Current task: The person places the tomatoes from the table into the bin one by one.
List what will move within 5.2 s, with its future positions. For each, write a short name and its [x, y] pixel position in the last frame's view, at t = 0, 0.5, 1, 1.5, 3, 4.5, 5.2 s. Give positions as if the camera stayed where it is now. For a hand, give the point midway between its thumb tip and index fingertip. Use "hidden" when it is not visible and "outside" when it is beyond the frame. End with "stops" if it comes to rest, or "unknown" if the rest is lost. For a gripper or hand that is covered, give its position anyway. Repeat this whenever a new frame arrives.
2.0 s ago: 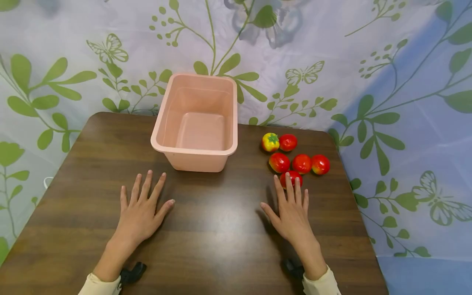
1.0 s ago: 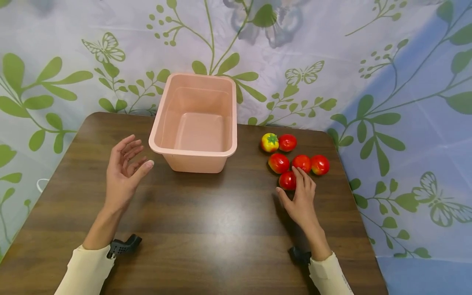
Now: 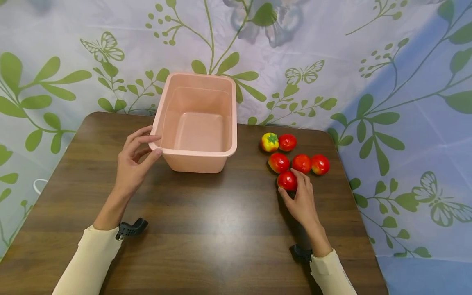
red and yellow tomato: [288, 181] [287, 180] [285, 175] [272, 163] [186, 113] stops
right hand: [290, 180] [289, 179] [287, 173] [273, 162] [232, 132] [273, 149] [280, 158]

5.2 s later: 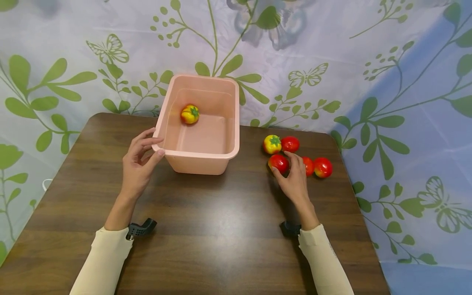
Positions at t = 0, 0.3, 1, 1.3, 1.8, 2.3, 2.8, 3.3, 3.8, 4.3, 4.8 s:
red and yellow tomato: [278, 164] [277, 164] [278, 162] [276, 158] [266, 149] [260, 139] [247, 134] [224, 138] [211, 148] stops
right hand: [282, 160] [280, 162] [280, 160] [279, 156] [269, 148] [263, 137] [249, 132] [235, 135] [238, 136] [246, 136] [267, 146]

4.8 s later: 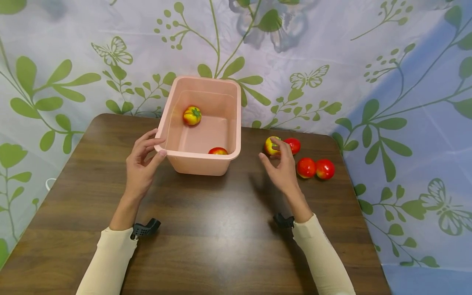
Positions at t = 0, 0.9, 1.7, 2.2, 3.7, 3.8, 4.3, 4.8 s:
red and yellow tomato: [306, 168] [306, 166] [301, 167] [296, 164] [244, 136] [239, 137] [194, 145] [194, 145]
right hand: [269, 147] [308, 159] [304, 163] [298, 160] [245, 134] [240, 134] [234, 137] [237, 138]

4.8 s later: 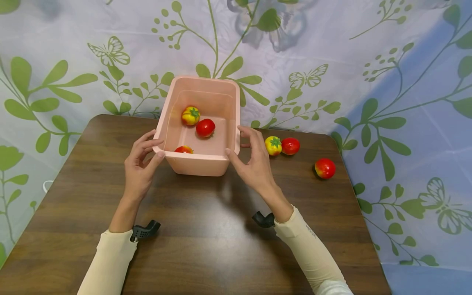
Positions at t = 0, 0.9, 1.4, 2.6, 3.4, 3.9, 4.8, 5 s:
red and yellow tomato: [273, 146] [273, 146] [273, 145] [270, 148] [263, 135] [242, 132] [197, 141] [197, 141]
right hand: [236, 138] [268, 137] [276, 140] [272, 145] [263, 132] [242, 130] [237, 133] [238, 134]

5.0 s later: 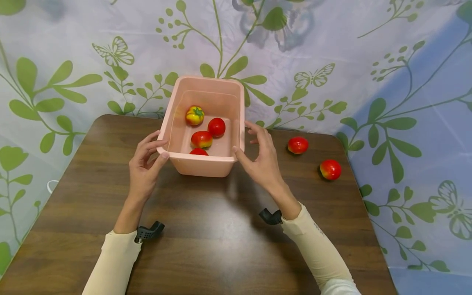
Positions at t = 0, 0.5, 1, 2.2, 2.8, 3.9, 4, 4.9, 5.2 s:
red and yellow tomato: [298, 145] [298, 145] [298, 145] [297, 145] [296, 146] [273, 135] [270, 134] [241, 131] [223, 144]
right hand: [243, 135] [255, 133] [277, 135] [301, 141] [300, 142] [278, 133] [276, 131] [245, 129] [242, 131]

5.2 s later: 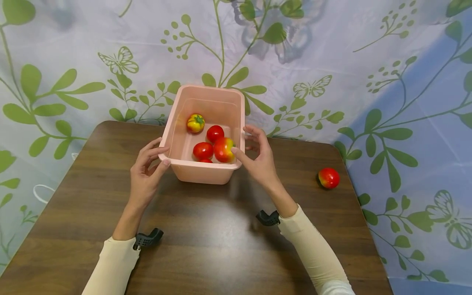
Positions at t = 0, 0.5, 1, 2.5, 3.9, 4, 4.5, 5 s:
red and yellow tomato: [328, 178] [328, 178] [328, 178] [328, 178] [328, 177] [328, 177] [324, 173] [309, 163]
right hand: [243, 138] [246, 138] [250, 138] [332, 158] [333, 175] [334, 175] [330, 170] [313, 162]

